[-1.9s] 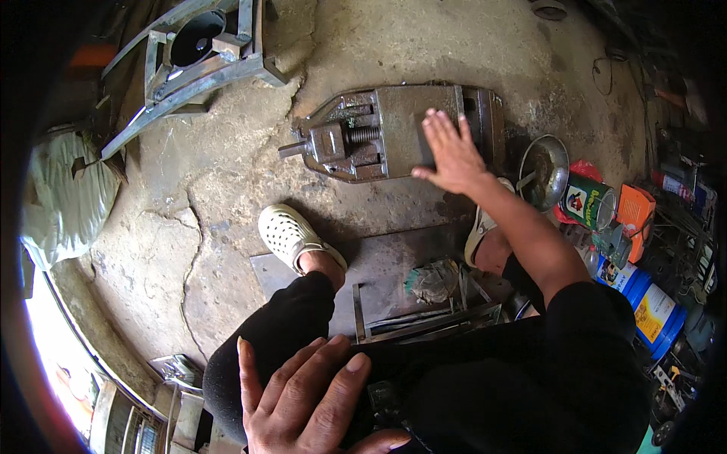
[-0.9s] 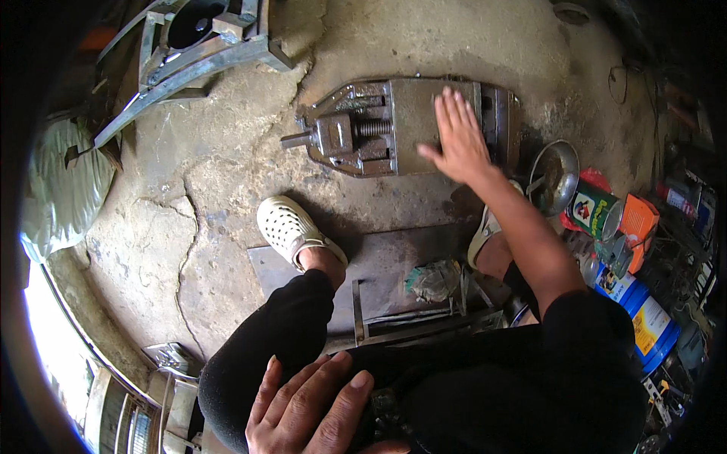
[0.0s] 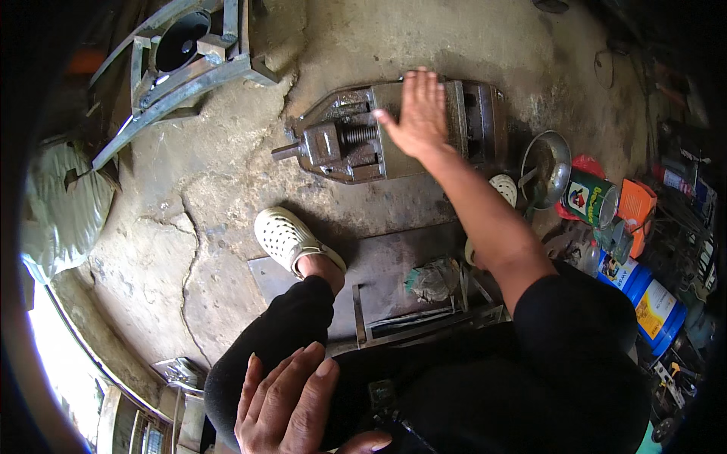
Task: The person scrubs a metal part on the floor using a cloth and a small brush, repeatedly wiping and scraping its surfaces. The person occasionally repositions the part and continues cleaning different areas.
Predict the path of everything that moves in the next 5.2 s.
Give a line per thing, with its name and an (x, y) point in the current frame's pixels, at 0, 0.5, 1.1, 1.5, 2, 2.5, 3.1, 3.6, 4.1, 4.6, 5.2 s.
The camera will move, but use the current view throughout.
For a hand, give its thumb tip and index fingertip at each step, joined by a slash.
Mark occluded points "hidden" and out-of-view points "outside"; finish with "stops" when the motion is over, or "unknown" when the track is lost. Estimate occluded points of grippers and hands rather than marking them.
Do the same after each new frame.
left hand: (397, 435)/(325, 352) (403, 439)/(325, 355) (406, 451)/(342, 365) unknown
right hand: (378, 131)/(412, 83) (381, 172)/(387, 113) (373, 145)/(391, 88) (375, 173)/(392, 114) (392, 185)/(399, 130) (401, 158)/(424, 106) (404, 149)/(429, 102) (398, 163)/(421, 113) (393, 139)/(422, 90) (354, 148)/(383, 94) (376, 170)/(393, 116)

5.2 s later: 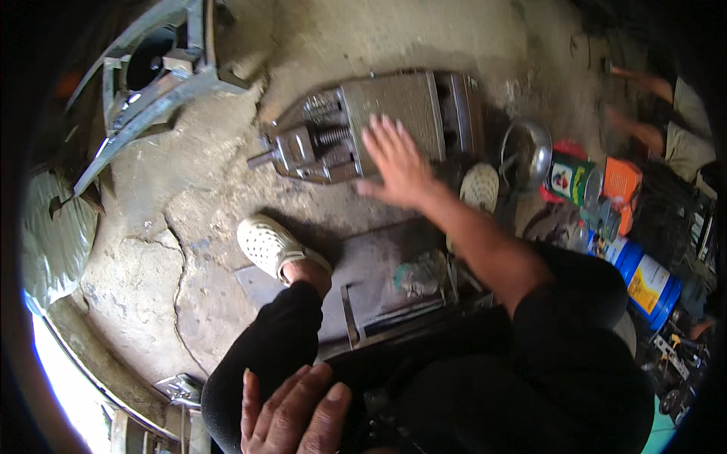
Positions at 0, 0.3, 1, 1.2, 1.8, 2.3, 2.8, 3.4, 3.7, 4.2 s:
left hand: (404, 453)/(335, 376) (420, 451)/(350, 371) (448, 430)/(380, 346) (444, 433)/(380, 348) (435, 438)/(359, 349) (412, 440)/(341, 356) (372, 429)/(309, 357) (374, 451)/(304, 373) outside/(320, 382) (379, 449)/(328, 382)
right hand: (353, 170)/(366, 113) (375, 160)/(392, 105) (393, 137)/(420, 87) (398, 164)/(422, 112) (385, 131)/(413, 81) (374, 159)/(400, 106) (361, 185)/(371, 125) (355, 156)/(370, 97) (348, 148)/(364, 88) (382, 153)/(376, 95)

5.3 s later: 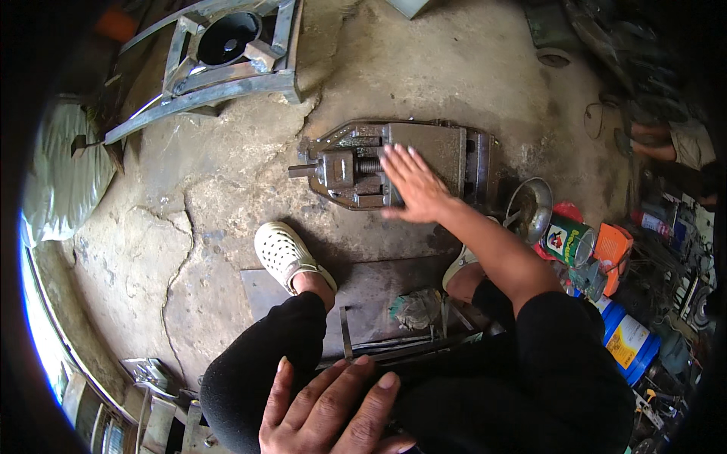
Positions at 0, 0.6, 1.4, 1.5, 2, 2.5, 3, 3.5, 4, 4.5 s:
green and grey cleaning rag: (416, 309) (416, 309) (416, 309) (416, 309) (416, 309) (411, 310) (476, 193) (415, 164) (434, 158) (428, 142)
dark sandpaper piece: hidden hidden (412, 237) (407, 248) (385, 293) stops
left hand: (412, 439)/(384, 370) (419, 446)/(393, 380) outside/(393, 388) (450, 452)/(380, 378) (475, 425)/(406, 355) (471, 433)/(452, 371) (424, 438)/(412, 384) (441, 427)/(402, 361) (435, 422)/(393, 351) (401, 430)/(354, 361)
right hand: (392, 198)/(397, 143) (391, 227)/(400, 170) (415, 263)/(409, 237) (408, 286)/(399, 267) (393, 301)/(399, 280) (424, 298)/(423, 299) (491, 242)/(497, 231) (412, 170)/(437, 138) (444, 150)/(459, 132) (422, 115)/(440, 101)

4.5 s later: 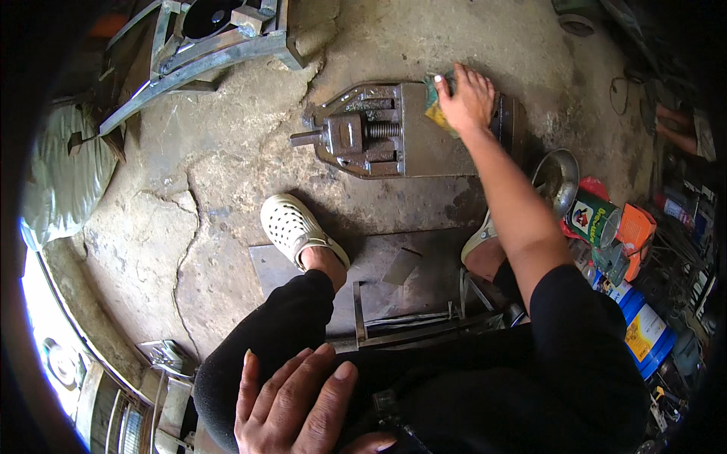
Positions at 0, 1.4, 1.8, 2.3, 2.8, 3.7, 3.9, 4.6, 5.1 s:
green and grey cleaning rag: (445, 104) (452, 99) (416, 170) (450, 145) (423, 163) (409, 264) (457, 278) (436, 250) (436, 250)
dark sandpaper piece: (402, 267) (402, 267) (402, 267) (402, 267) (402, 267) (402, 267) (402, 267) (402, 268) (408, 253)
left hand: (402, 441)/(349, 362) (403, 450)/(359, 377) outside/(382, 385) (405, 453)/(360, 380) outside/(373, 386) outside/(360, 407) outside/(380, 413) outside/(423, 393) (419, 411)/(414, 373)
right hand: (438, 77)/(457, 62) (440, 102)/(459, 81) (414, 179)/(409, 149) (452, 152)/(451, 124) (421, 181)/(403, 162) (410, 257)/(402, 240) (441, 267)/(438, 258) (405, 256)/(404, 249) (414, 247)/(415, 227)

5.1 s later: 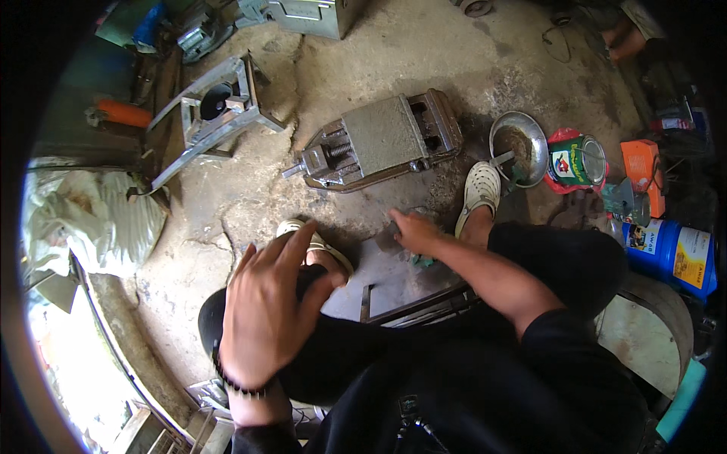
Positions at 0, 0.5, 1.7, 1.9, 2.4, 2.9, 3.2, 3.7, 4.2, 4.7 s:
dark sandpaper piece: (390, 237) (545, 148) (500, 113) (505, 108) (532, 103) (538, 80) (497, 104) (453, 132) (457, 128) (428, 197)
left hand: (332, 278)/(308, 226) (333, 261)/(303, 219) (230, 177)/(212, 149) (234, 174)/(216, 146) (253, 165)/(237, 135) (302, 146)/(291, 131) (302, 132)/(286, 134) (286, 144)/(271, 150) (287, 144)/(273, 148) (280, 147)/(266, 153)
right hand: (397, 235)/(394, 219) (548, 141)/(542, 118) (518, 100)/(507, 82) (524, 95)/(512, 78) (553, 95)/(541, 77) (555, 80)/(541, 62) (493, 120)/(475, 102) (441, 160)/(446, 128) (452, 150)/(455, 121) (436, 228)/(417, 197)

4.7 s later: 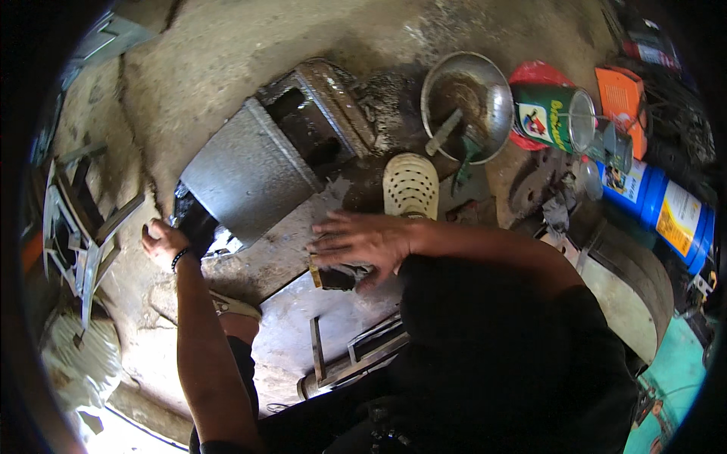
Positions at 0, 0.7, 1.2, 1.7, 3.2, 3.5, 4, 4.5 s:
dark sandpaper piece: (341, 247) (327, 230) stops
flat metal scraper strip: (444, 132) (462, 131) (331, 147) (307, 138) (299, 117) (307, 133) (327, 149) (327, 154)
right hand: (363, 283)/(325, 251) (459, 144)/(469, 120) (359, 174)/(339, 144) (344, 175)/(324, 147) (330, 146)/(315, 123) (333, 157)/(317, 138) (357, 176)/(337, 155) (349, 186)/(329, 161)

